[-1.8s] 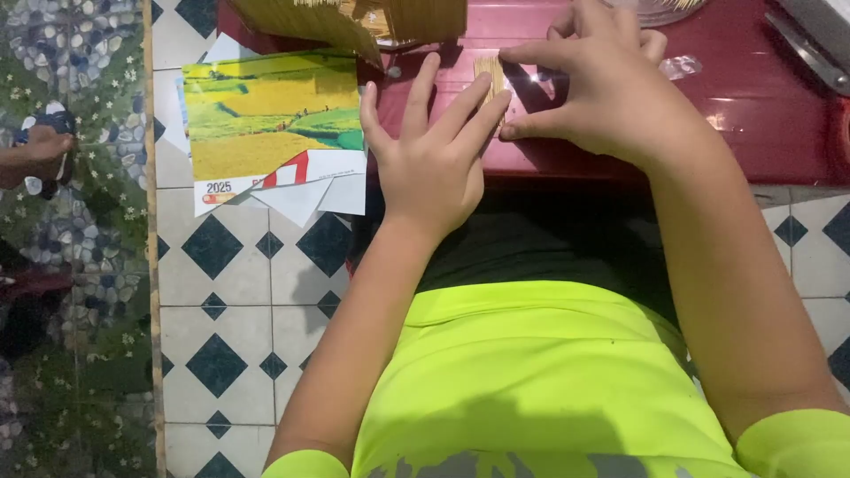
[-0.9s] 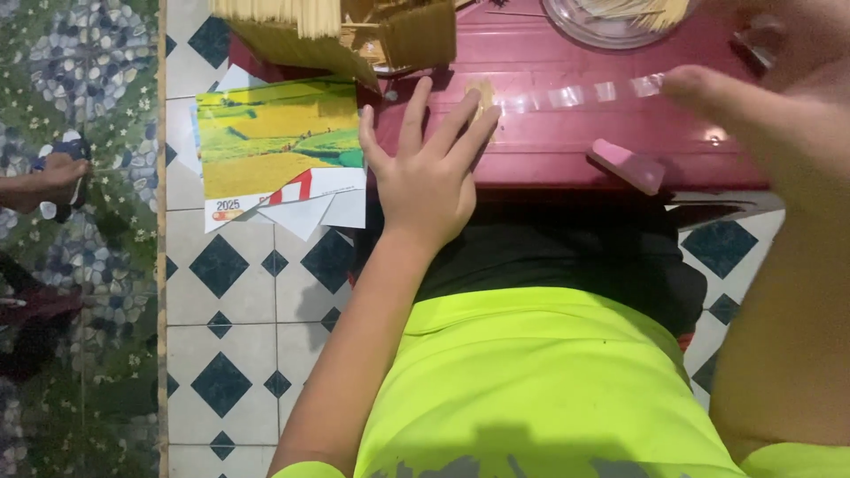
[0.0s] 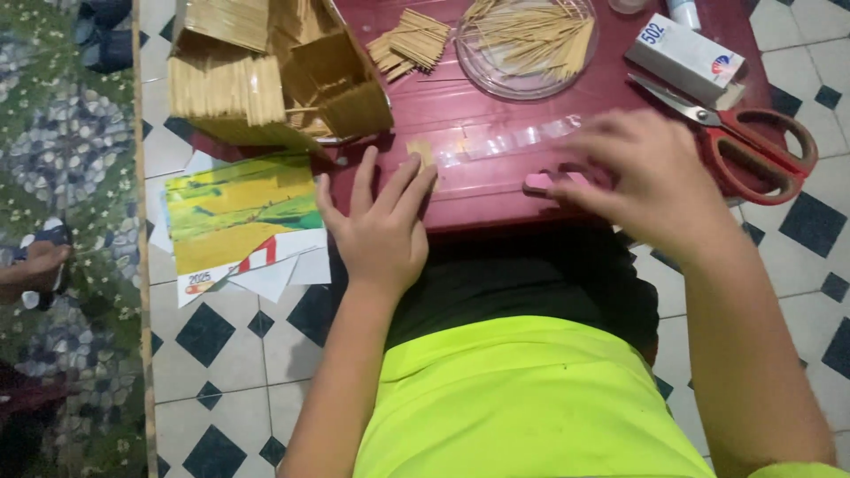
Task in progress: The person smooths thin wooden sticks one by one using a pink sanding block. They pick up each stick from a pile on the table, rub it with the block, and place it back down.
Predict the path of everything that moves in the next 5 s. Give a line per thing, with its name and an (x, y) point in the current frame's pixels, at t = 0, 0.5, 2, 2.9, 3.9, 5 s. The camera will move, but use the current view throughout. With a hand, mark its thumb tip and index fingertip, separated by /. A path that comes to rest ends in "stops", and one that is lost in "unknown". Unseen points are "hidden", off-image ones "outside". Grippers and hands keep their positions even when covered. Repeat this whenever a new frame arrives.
pink sanding block: (558, 183) (558, 183) (550, 193) (512, 243) (517, 243) (499, 245)
thin wooden stick: hidden hidden hidden (471, 243) (476, 246) (475, 261)
left hand: (413, 211)/(430, 168) (412, 213)/(431, 170) (452, 223)/(476, 204) (461, 263)/(484, 265) (465, 267)/(487, 272) (476, 276)/(490, 266)
right hand: (552, 191)/(549, 148) (474, 58)/(483, 69) (568, 206)/(562, 186) (520, 261)/(521, 228) (525, 265)/(524, 230) (514, 263)/(509, 230)

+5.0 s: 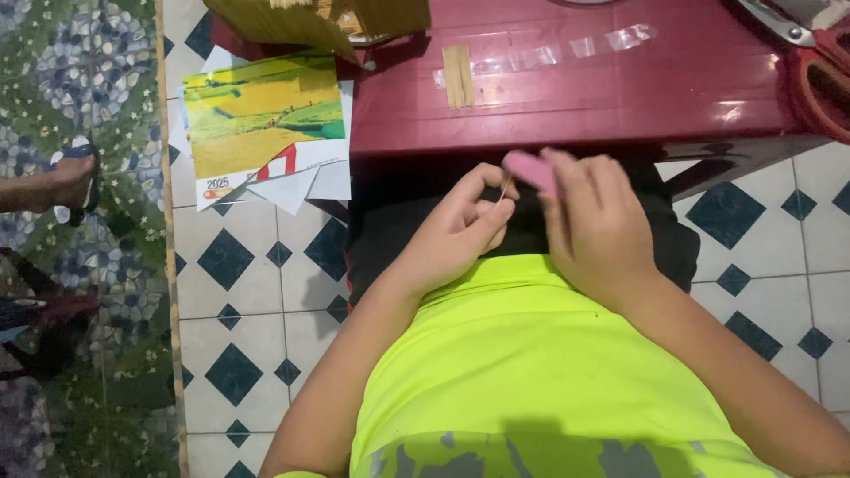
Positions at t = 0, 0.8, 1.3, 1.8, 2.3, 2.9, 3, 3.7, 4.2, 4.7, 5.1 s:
pink sanding block: (534, 173) (561, 155) (564, 159) (566, 167) (565, 159) (563, 204) (561, 213) (551, 213) (560, 203) (576, 197) (585, 189)
thin wooden stick: (506, 187) (505, 173) (506, 177) (505, 171) (509, 175) (530, 208) (529, 211) hidden hidden hidden (521, 195)
left hand: (505, 204)/(522, 194) (492, 195)/(519, 193) (502, 201)/(521, 194) (500, 198)/(519, 195) (501, 197)/(522, 194) (522, 215)/(525, 205) (519, 213)/(510, 212) (519, 197)/(529, 190) (503, 190)/(525, 188) (504, 213)/(531, 191) (493, 197)/(514, 186)
right hand: (548, 193)/(547, 155) (574, 177)/(573, 136) (577, 184)/(578, 140) (578, 188)/(582, 144) (573, 184)/(580, 143) (539, 207)/(538, 204) (539, 211)/(532, 214) (529, 211)/(518, 226) (533, 204)/(526, 191) (549, 210)/(527, 207) (546, 183)/(539, 184)

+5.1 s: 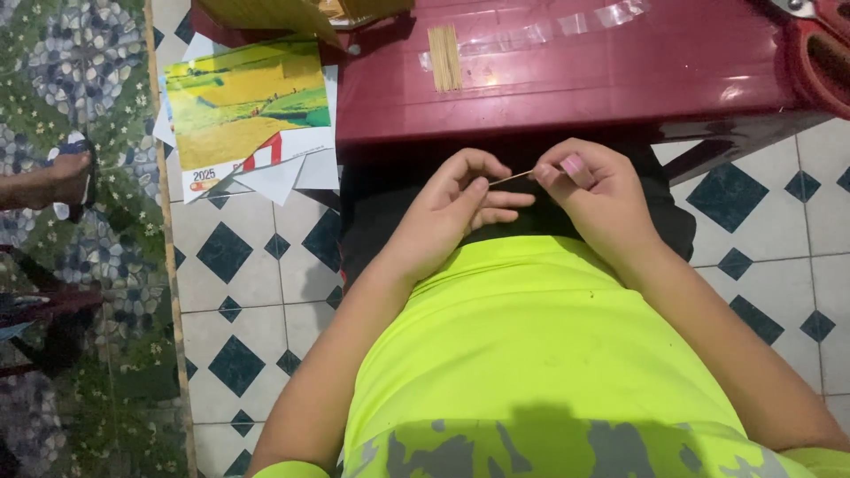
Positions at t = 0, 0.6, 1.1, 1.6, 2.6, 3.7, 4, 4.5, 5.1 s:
pink sanding block: (576, 170) (528, 172) (536, 154) (536, 147) (559, 140) (519, 172) (532, 151) (521, 156) (554, 144)
thin wooden stick: (511, 178) (515, 156) (503, 164) (502, 160) (508, 159) (511, 151) (503, 165) (498, 170) (510, 162)
left hand: (482, 180)/(504, 168) (494, 183)/(525, 183) (490, 184)/(515, 190) (487, 183)/(510, 193) (499, 197)/(513, 192) (498, 199)/(513, 189) (497, 192)/(513, 189) (494, 191)/(512, 186) (494, 192)/(514, 195)
right hand: (537, 164)/(530, 166) (539, 179)/(544, 169) (536, 174)/(554, 145) (539, 168)/(551, 145) (563, 161)/(572, 131) (523, 198)/(532, 154) (539, 176)/(542, 146) (521, 176)/(530, 156) (551, 163)/(561, 135)

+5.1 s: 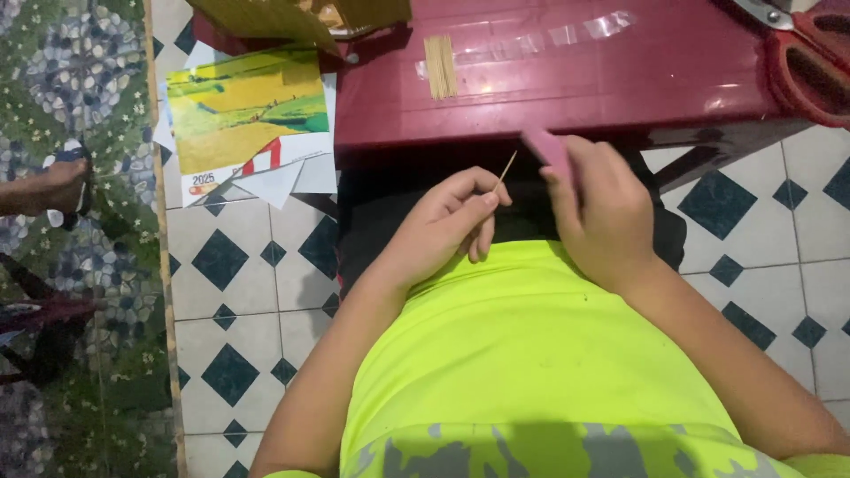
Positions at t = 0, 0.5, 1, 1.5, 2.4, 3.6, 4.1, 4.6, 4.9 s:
pink sanding block: (549, 151) (572, 199) (553, 212) (532, 194) (517, 175) (554, 171) (559, 162) (551, 170) (544, 160)
thin wooden stick: (506, 169) (524, 200) (520, 186) (515, 172) hidden (513, 168) (521, 168) (514, 181) (513, 175)
left hand: (491, 198)/(510, 201) (509, 211)/(523, 213) (511, 198)/(517, 191) (497, 189)/(517, 201) (496, 199)/(518, 206) (502, 194)/(521, 205) stops
right hand: (545, 169)/(555, 142) (539, 186)/(541, 185) (517, 211)/(515, 205) (536, 207)/(539, 174) (526, 198)/(526, 159) (554, 182)/(557, 148) (561, 174)/(564, 140) (563, 185)/(552, 147) (554, 181)/(554, 135)

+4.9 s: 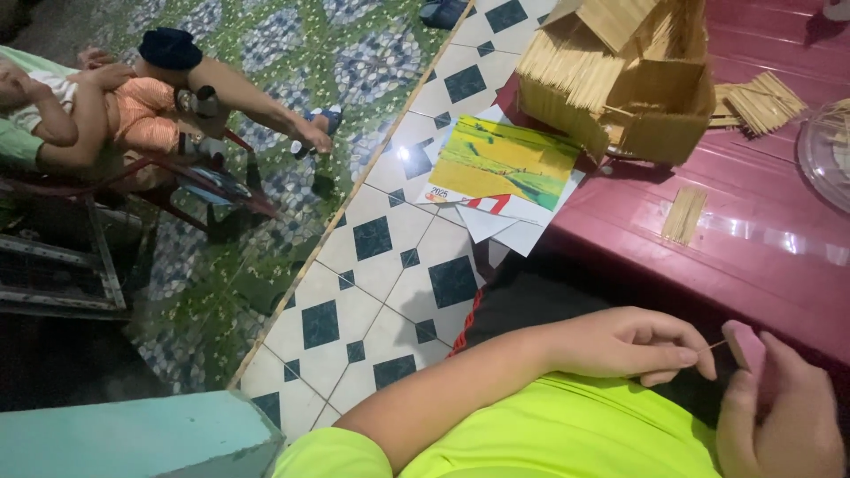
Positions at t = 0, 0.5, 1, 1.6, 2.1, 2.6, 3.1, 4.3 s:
pink sanding block: (745, 349) (744, 348) (772, 355) (754, 353) (770, 377) (785, 378) (732, 345) (737, 341)
thin wooden stick: (713, 345) (710, 346) (720, 338) (720, 346) (720, 352) (713, 337) (693, 347) (693, 329)
left hand: (695, 360)/(712, 381) (693, 361)/(708, 379) (695, 357)/(707, 376) (720, 368)/(727, 383) (697, 364)/(718, 382) (684, 351)/(709, 376) (674, 351)/(700, 376) (676, 347)/(681, 364)
right hand: (747, 376)/(770, 333) (752, 371)/(772, 332) (772, 383)/(802, 345) (744, 378)/(773, 343) (766, 401)/(807, 380) (778, 396)/(812, 372) (736, 372)/(742, 344) (755, 370)/(760, 342)

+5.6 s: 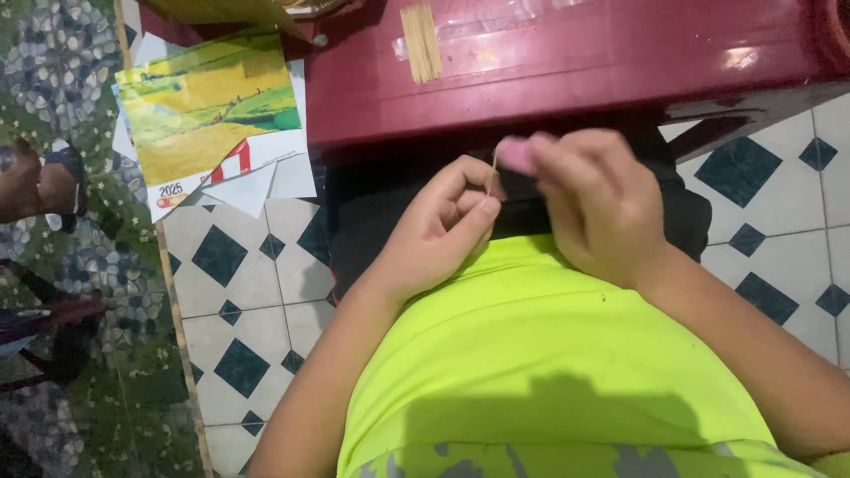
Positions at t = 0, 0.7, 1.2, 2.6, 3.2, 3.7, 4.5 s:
pink sanding block: (521, 155) (530, 136) (532, 132) (546, 213) (526, 147) (513, 147) (513, 144)
left hand: (497, 201)/(497, 204) (493, 198)/(498, 203) (493, 198)/(498, 203) (510, 192)/(519, 182) (480, 179)/(499, 178) (476, 178)/(497, 187) (474, 177)/(494, 188)
right hand: (551, 170)/(537, 143) (562, 154)/(548, 120) (562, 151)/(549, 116) (513, 210)/(522, 214) (533, 175)/(547, 143) (524, 170)/(524, 137) (524, 168)/(519, 135)

